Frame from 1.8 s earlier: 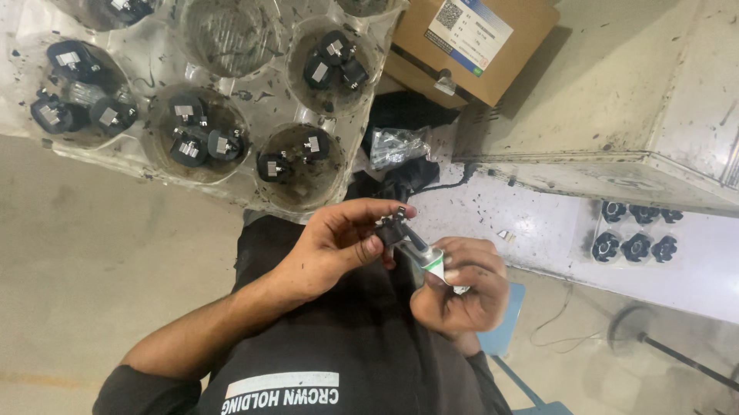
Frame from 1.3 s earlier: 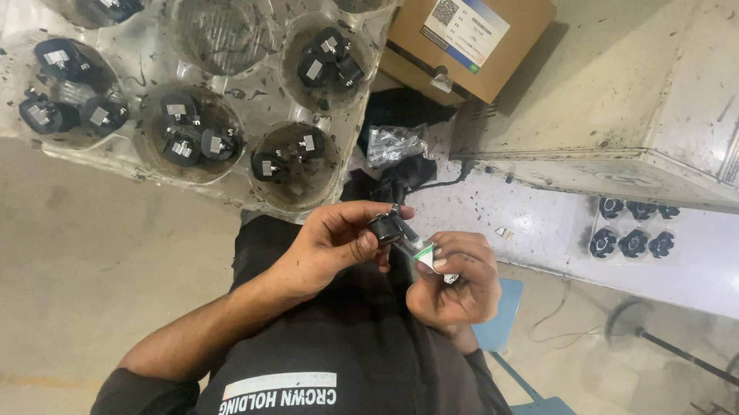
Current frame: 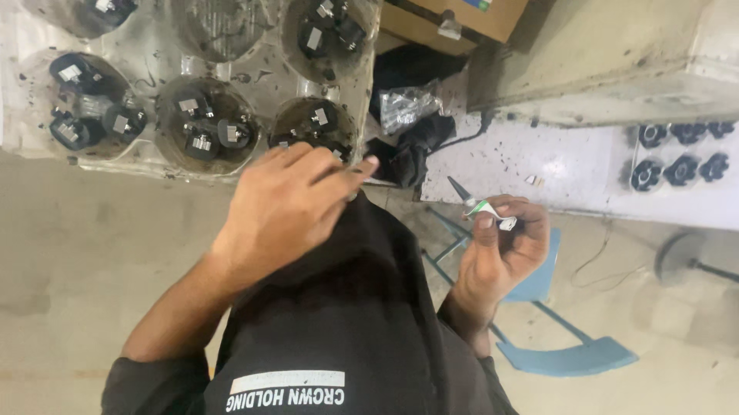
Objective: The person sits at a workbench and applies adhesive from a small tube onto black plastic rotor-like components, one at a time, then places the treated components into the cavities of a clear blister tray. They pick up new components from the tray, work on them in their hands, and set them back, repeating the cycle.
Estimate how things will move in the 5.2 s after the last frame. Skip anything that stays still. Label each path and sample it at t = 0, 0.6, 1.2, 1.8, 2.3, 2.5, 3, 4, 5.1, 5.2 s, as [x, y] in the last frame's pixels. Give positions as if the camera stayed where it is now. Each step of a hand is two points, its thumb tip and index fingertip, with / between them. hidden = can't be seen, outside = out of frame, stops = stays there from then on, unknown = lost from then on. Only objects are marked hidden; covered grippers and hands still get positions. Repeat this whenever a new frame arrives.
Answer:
adhesive tube: [482, 209] [466, 193] [443, 156] [452, 134] [467, 136] [476, 137] [478, 142] [472, 155] [493, 155] [495, 152]
black wiping rag: [413, 148] [421, 133] [424, 134] [446, 97] [467, 101] [479, 101] [492, 102] [473, 106] [478, 110] [477, 104]
black round plastic component: [337, 153] [344, 113] stops
left hand: [355, 189]/[375, 168] [414, 171]/[418, 151] [411, 140]/[412, 133] [436, 128]/[434, 115] [458, 118]/[457, 106] [467, 119]/[468, 105] [479, 122]/[481, 104] [468, 129]/[469, 114] [478, 143]/[478, 131] [484, 141]/[485, 128]
right hand: [488, 207]/[508, 208] [468, 192]/[477, 191] [447, 154]/[444, 150] [457, 139]/[453, 137] [464, 148]/[461, 133] [472, 146]/[471, 133] [469, 153]/[465, 147] [486, 155]/[481, 164] [495, 159]/[479, 160] [496, 153]/[480, 159]

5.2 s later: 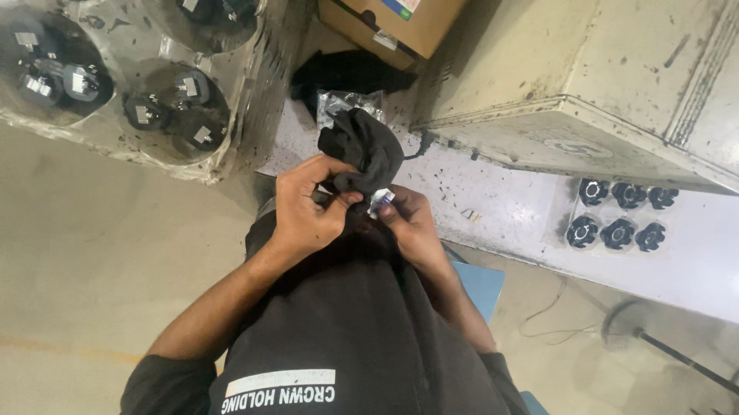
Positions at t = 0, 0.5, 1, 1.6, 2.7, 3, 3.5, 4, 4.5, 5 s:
adhesive tube: [380, 202] [387, 202] [396, 195] [396, 210] [393, 198] [356, 193] [234, 231] [126, 259] [83, 261] [78, 264]
black wiping rag: [364, 151] [372, 158] [380, 166] [381, 176] [373, 167] stops
black round plastic component: [193, 88] [193, 88] [193, 88] [193, 88] [205, 89] [186, 85] [135, 170] [89, 195] [47, 201] [52, 196]
left hand: [352, 190]/[349, 178] [358, 194]/[361, 184] [360, 194]/[368, 183] [368, 189]/[370, 188] [211, 96]/[168, 77] [183, 103]/[154, 60] [104, 205]/[78, 116] [47, 213]/[27, 160] [14, 220]/outside [24, 220]/[6, 167]
right hand: [377, 203]/[367, 205] [396, 197]/[394, 200] [391, 193]/[394, 190] [394, 210]/[404, 211] [384, 203]/[409, 203] [348, 201]/[373, 199] [225, 240]/[268, 244] [128, 252]/[134, 286] [109, 255]/[77, 277] [105, 257]/[66, 281]

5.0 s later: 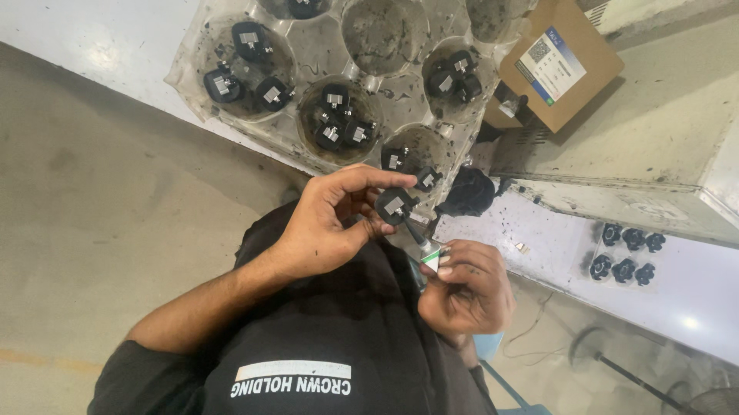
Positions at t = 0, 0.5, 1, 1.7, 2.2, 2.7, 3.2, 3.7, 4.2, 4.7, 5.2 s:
adhesive tube: [431, 256] [440, 253] [415, 259] [401, 273] [466, 290] [471, 301] [490, 291] [485, 280] [442, 289] [425, 283] [419, 283]
black round plastic component: [394, 206] [391, 214] [386, 232] [364, 245] [414, 146] [412, 164] [421, 148] stops
black round plastic component: [442, 84] [442, 84] [442, 84] [442, 84] [442, 84] [442, 84] [434, 96] [422, 169] [398, 228] [397, 230] [393, 229]
left hand: [376, 222]/[405, 186] [385, 231]/[404, 192] [373, 248]/[395, 214] [347, 252]/[381, 231] [399, 158]/[430, 135] [404, 151]/[428, 165] [442, 118]/[440, 83] [431, 188]/[419, 158] [402, 248]/[420, 211] [379, 241]/[411, 207] [368, 241]/[408, 208]
right hand: [436, 253]/[449, 267] [433, 252]/[457, 263] [412, 256]/[437, 274] [401, 272]/[422, 287] [463, 294]/[486, 308] [464, 302]/[486, 316] [487, 296]/[509, 306] [473, 274]/[504, 265] [434, 276]/[454, 270] [416, 273]/[430, 268] [406, 274]/[421, 268]

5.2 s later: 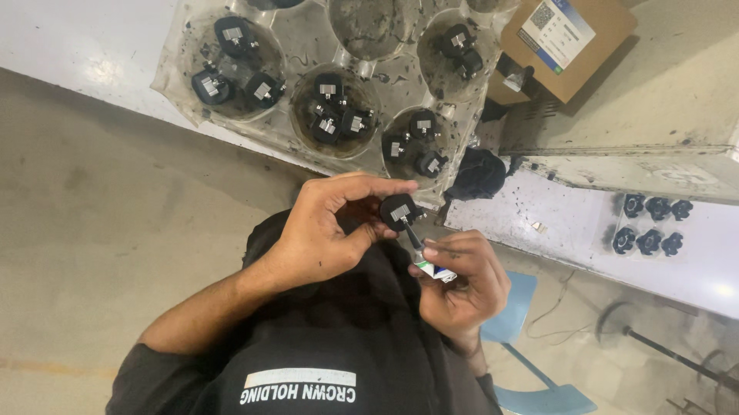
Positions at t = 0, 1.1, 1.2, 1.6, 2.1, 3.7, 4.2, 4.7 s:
adhesive tube: [430, 265] [454, 255] [447, 260] [439, 263] [437, 267] [530, 254] [469, 205] [487, 224]
black round plastic component: [398, 212] [398, 207] [402, 215] [407, 226] [403, 229] [448, 86] stops
black round plastic component: [457, 39] [457, 39] [457, 39] [457, 39] [457, 39] [464, 49] [448, 47] [435, 47]
left hand: [374, 226]/[412, 188] [394, 233]/[410, 189] [396, 235]/[413, 194] [397, 241]/[415, 210] [394, 239]/[414, 219] [422, 59]/[455, 53] unknown
right hand: [417, 257]/[431, 250] [435, 249]/[462, 247] [433, 251]/[459, 249] [426, 254]/[446, 249] [418, 259]/[441, 256] [516, 253]/[537, 248] [458, 206]/[472, 195] [475, 226]/[491, 216]

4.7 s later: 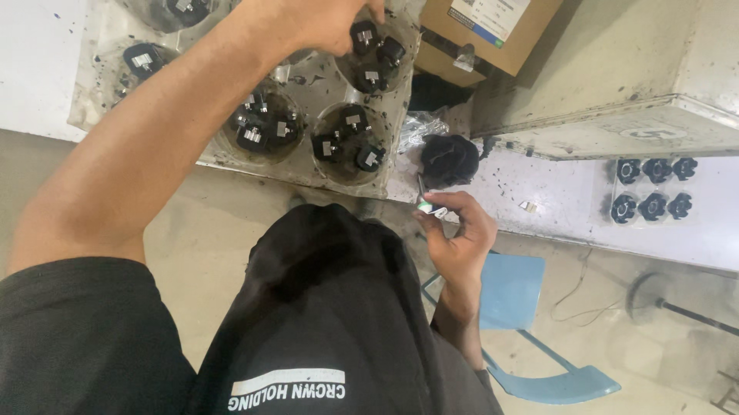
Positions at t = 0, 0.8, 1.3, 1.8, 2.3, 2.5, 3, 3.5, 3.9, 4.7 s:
adhesive tube: [428, 206] [407, 232] [368, 252] [360, 256] [358, 258] [356, 258] [373, 251] [368, 247] [366, 249] [415, 252]
black round plastic component: [364, 37] [309, 184] [292, 201] [285, 204] [282, 202] [282, 201] [300, 215] [287, 208] [286, 204] [358, 31]
left hand: [349, 44]/[379, 14] [325, 210]/[331, 159] [302, 215]/[322, 175] [302, 222]/[324, 182] [301, 221]/[322, 180] [307, 222]/[323, 178] [322, 238]/[341, 198] [310, 228]/[342, 201] [299, 217]/[346, 203] [351, 55]/[342, 30]
right hand: [418, 210]/[429, 198] [394, 233]/[398, 218] [359, 246]/[352, 235] [363, 262]/[343, 247] [355, 262]/[340, 248] [349, 258]/[340, 247] [359, 246]/[363, 240] [360, 244]/[354, 233] [362, 252]/[352, 237] [407, 254]/[410, 242]

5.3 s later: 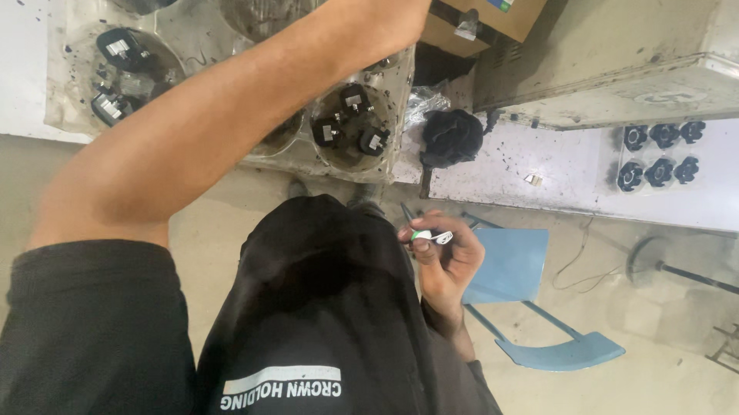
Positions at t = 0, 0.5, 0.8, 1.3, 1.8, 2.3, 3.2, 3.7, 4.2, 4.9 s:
adhesive tube: [425, 235] [423, 243] [431, 236] [406, 258] [387, 246] [387, 246] [378, 246] [397, 251] [392, 249] [468, 230]
black round plastic component: [403, 26] [419, 38] [432, 48] [333, 194] [324, 192] [328, 190] [323, 187] [345, 213] [342, 208] [321, 78]
left hand: [410, 40]/[402, 14] [440, 36]/[430, 13] [422, 77]/[425, 37] [340, 212]/[349, 166] [317, 202]/[338, 167] [331, 207]/[348, 169] [333, 210]/[344, 164] [346, 231]/[362, 192] [343, 226]/[362, 195] [342, 106]/[335, 54]
right hand: [417, 239]/[418, 225] [417, 244]/[418, 231] [418, 233]/[424, 223] [397, 247]/[387, 239] [380, 237]/[369, 233] [385, 247]/[367, 236] [374, 243]/[359, 234] [388, 246]/[379, 236] [386, 247]/[372, 234] [456, 235]/[455, 215]

